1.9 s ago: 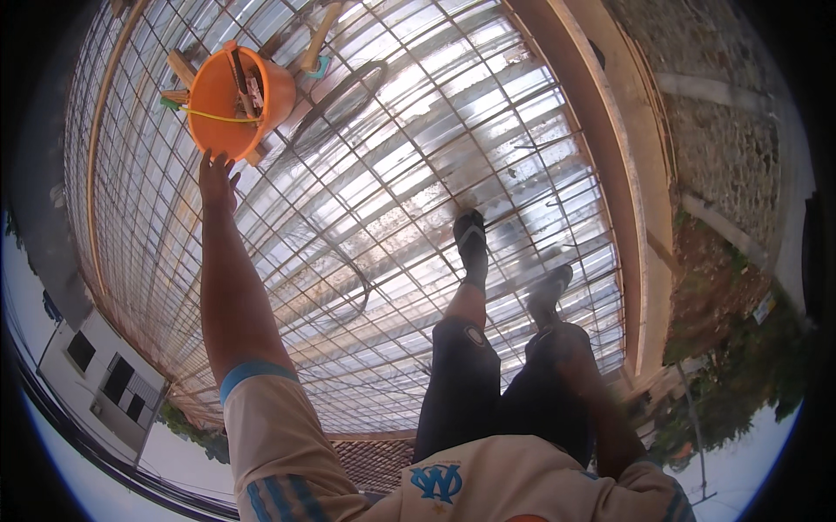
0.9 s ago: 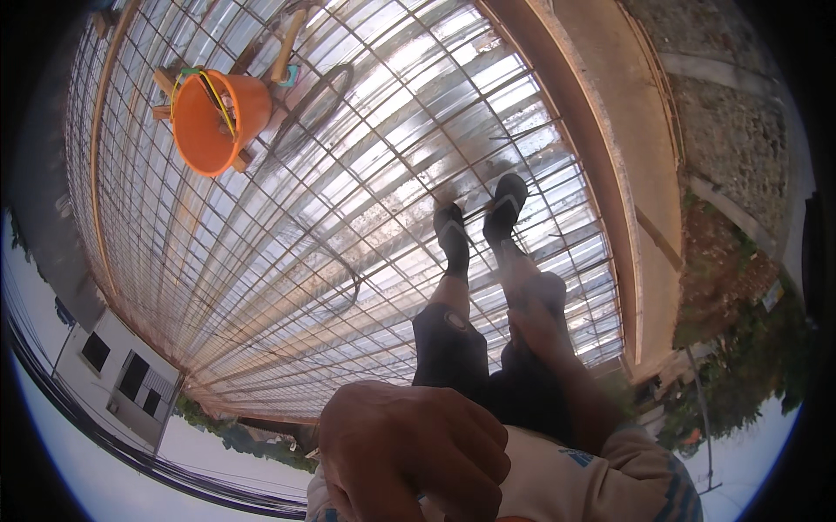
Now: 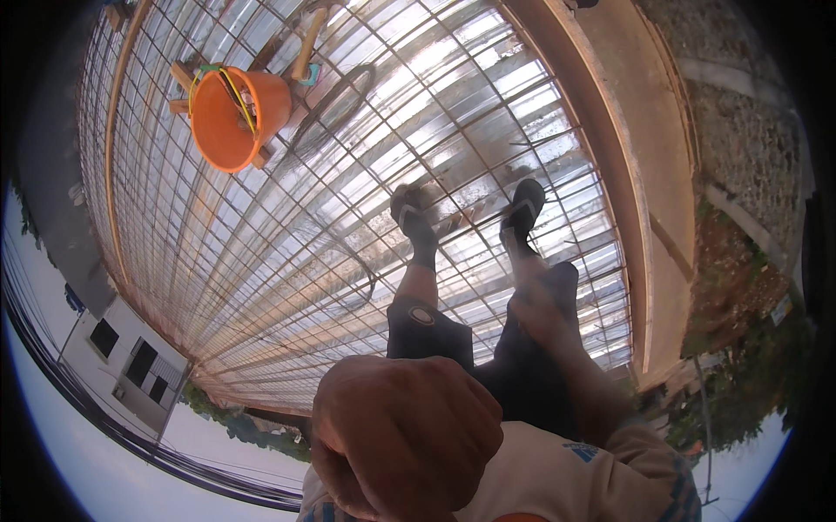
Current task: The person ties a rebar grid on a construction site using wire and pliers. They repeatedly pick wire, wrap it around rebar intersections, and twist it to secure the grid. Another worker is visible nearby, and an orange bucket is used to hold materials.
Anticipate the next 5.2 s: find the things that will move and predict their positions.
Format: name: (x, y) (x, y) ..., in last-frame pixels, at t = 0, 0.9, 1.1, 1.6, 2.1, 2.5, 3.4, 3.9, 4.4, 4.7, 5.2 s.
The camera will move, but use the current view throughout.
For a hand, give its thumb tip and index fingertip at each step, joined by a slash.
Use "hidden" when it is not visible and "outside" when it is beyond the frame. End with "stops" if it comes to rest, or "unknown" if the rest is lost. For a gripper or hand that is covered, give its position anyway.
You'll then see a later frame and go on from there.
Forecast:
bundle of cut tie wire: (361, 264) (342, 225) (347, 257) (366, 266) (345, 277) (265, 297) (384, 124) (354, 140) (347, 135) (351, 132) (338, 133)
long-handled steel pliers: hidden (470, 127) (477, 124) (484, 118) (472, 125) (459, 126) (451, 137) stops
left hand: (402, 520)/(443, 521) (353, 220)/(347, 214) (353, 256)/(341, 258) (381, 264)/(368, 268) (348, 270)/(351, 277) (258, 291)/(265, 294) (277, 253)/(268, 226) (331, 145)/(339, 145) (324, 133)/(338, 137) (335, 134)/(345, 137) (331, 129)/(337, 133)
right hand: (517, 302)/(523, 279) (483, 133)/(474, 120) (484, 130)/(475, 117) (490, 126)/(479, 114) (480, 135)/(473, 122) (474, 130)/(473, 118) (353, 144)/(348, 125) (348, 135)/(344, 128) (350, 115)/(346, 112) (354, 112)/(351, 110) (361, 107)/(358, 103)

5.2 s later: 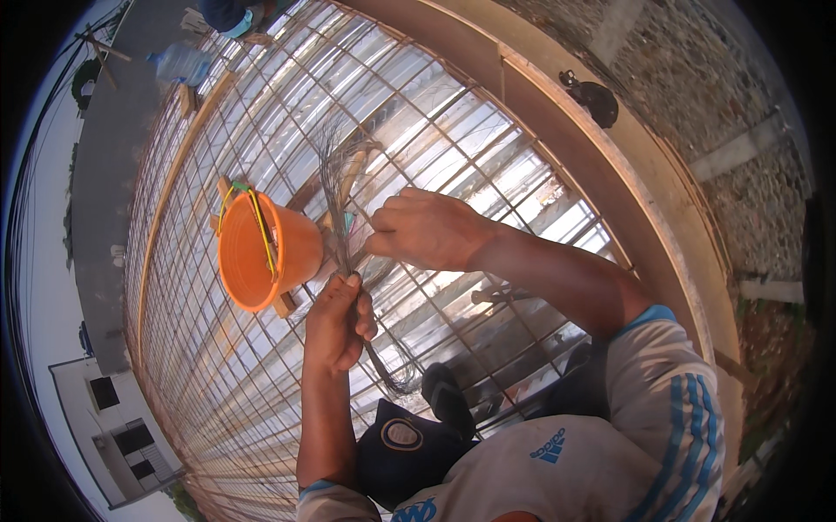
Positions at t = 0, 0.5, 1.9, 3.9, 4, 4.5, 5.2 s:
bundle of cut tie wire: (346, 271) (356, 270) (355, 279) hidden hidden hidden (355, 419)
single strand of tie wire: (362, 248) (373, 236) (384, 208) hidden hidden hidden hidden
left hand: (352, 276)/(359, 284) (363, 278)/(364, 283) (354, 288)/(366, 293) (334, 267)/(342, 264) (342, 298)/(349, 295) (309, 330)/(318, 325) (266, 316)/(277, 316)
right hand: (390, 253)/(387, 247) (392, 252)/(396, 241) (396, 213)/(397, 205) (510, 328)/(511, 329) (530, 365)/(523, 362) (581, 464)/(587, 458) (668, 436)/(673, 429)

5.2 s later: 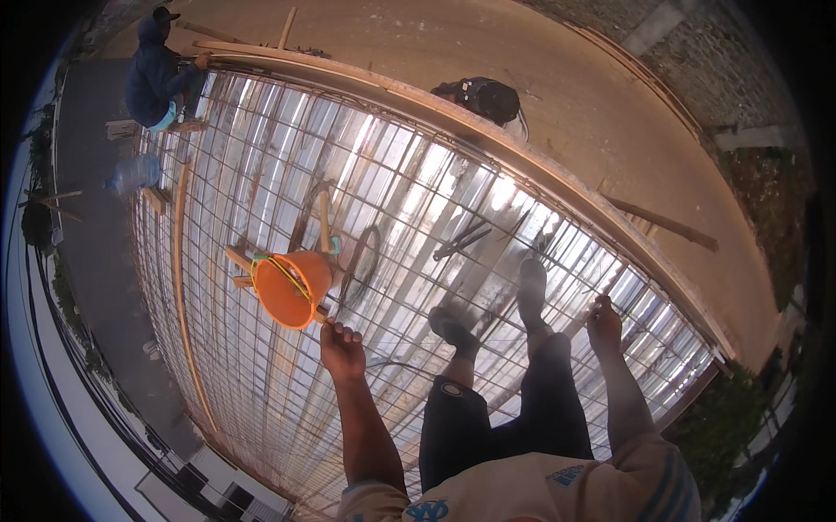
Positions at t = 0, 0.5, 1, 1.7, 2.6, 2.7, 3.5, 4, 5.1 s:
single strand of tie wire: hidden hidden hidden hidden hidden hidden (454, 323) (510, 314) hidden
left hand: (324, 324)/(329, 321) (304, 311)/(311, 309) (366, 315)/(373, 313) (430, 329)/(441, 327) (350, 307)/(359, 301) (301, 309)/(306, 307) (402, 295)/(415, 295) (451, 305)/(467, 305) (377, 282)/(384, 285)
right hand: (593, 311)/(597, 304) (605, 321)/(602, 321) (593, 330)/(591, 329) (527, 353)/(529, 347) (505, 380)/(509, 379) (517, 379)/(517, 381) (482, 372)/(488, 348) (527, 349)/(524, 344) (460, 371)/(459, 368)

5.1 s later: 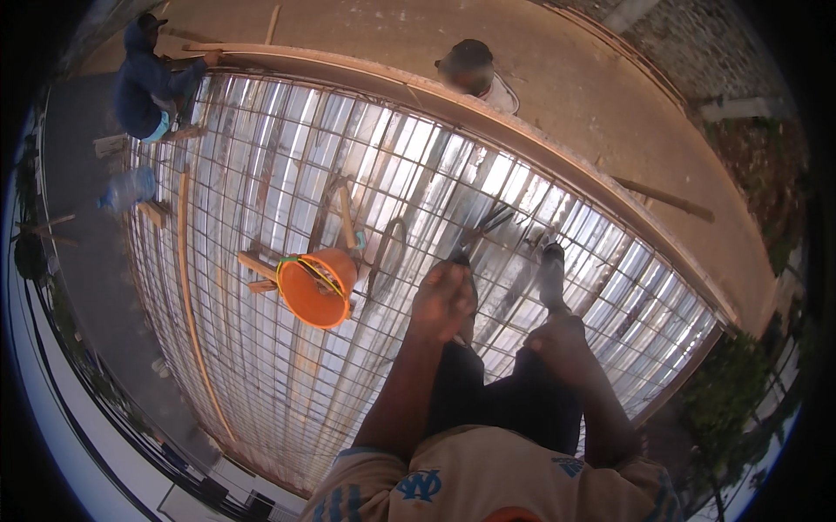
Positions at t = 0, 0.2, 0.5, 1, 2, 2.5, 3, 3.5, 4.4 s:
single strand of tie wire: hidden hidden hidden (562, 297) (572, 274) (558, 162) (540, 142) (573, 132) hidden
left hand: (456, 270)/(462, 272) (463, 263)/(471, 265) (488, 264)/(497, 268) (529, 277)/(532, 281) (553, 255)/(555, 258) (545, 152)/(544, 150) (530, 120)/(530, 121) (564, 114)/(563, 110) (470, 253)/(494, 248)
right hand: (532, 342)/(528, 340) (534, 328)/(533, 327) (557, 342)/(552, 339) (594, 317)/(594, 315) (588, 288)/(585, 283) (567, 168)/(565, 170) (547, 147)/(546, 149) (581, 158)/(580, 161) (544, 155)/(550, 157)

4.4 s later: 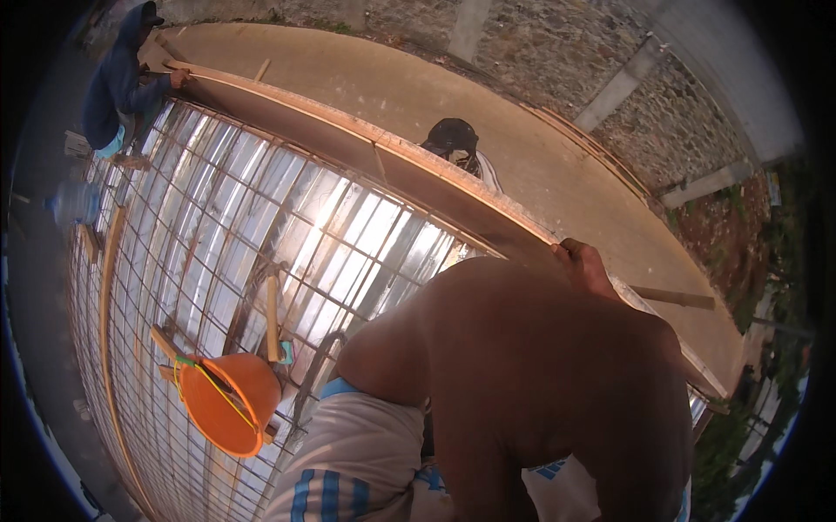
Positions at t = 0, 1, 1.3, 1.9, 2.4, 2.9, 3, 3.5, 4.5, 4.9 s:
long-handled steel pliers: hidden hidden hidden (491, 295) (478, 151) (481, 164) (471, 156) (455, 155) (455, 163) (455, 162)
left hand: outside/(589, 497) (731, 301)/(734, 281) (716, 302)/(722, 281) (434, 174)/(433, 172) (344, 273)/(313, 259) (338, 277)/(321, 261) (333, 275)/(320, 260) (364, 328)/(338, 295) (377, 372)/(385, 369) (317, 367)/(328, 361)
right hand: (556, 251)/(560, 254) (471, 353)/(478, 348) (469, 357)/(473, 351) (520, 322)/(524, 314) (488, 187)/(498, 190) (495, 206)/(505, 199) (488, 195)/(503, 191) (469, 183)/(491, 179) (464, 187)/(485, 180) (460, 189)/(479, 184)

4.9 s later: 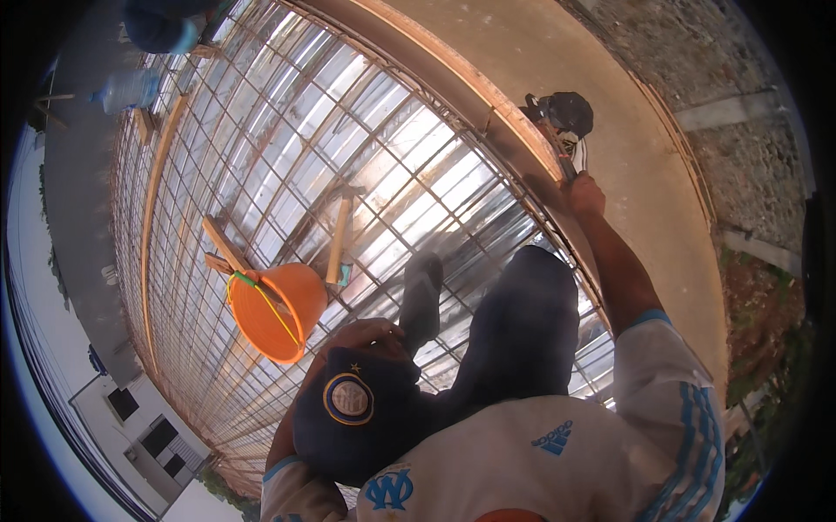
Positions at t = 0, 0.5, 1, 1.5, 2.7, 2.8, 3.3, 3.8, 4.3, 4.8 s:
long-handled steel pliers: (564, 162) (561, 162) (567, 165) (523, 199) (574, 178) (574, 179) (600, 174) (592, 195) (512, 248) (506, 249)
left hand: (380, 327)/(390, 321) (418, 203)/(419, 198) (465, 145)/(468, 139) (439, 128)/(438, 113) (437, 139)/(418, 105) (438, 139)/(418, 106) (443, 134)/(427, 115) (440, 133)/(425, 116) (439, 128)/(425, 111) (432, 121)/(419, 103)
right hand: (556, 181)/(574, 181) (562, 186)/(580, 187) (564, 185)/(579, 193) (517, 220)/(524, 218) (562, 200)/(577, 190) (563, 200)/(578, 191) (586, 197)/(587, 208) (591, 228)/(601, 220) (534, 275)/(528, 268) (522, 274)/(517, 266)

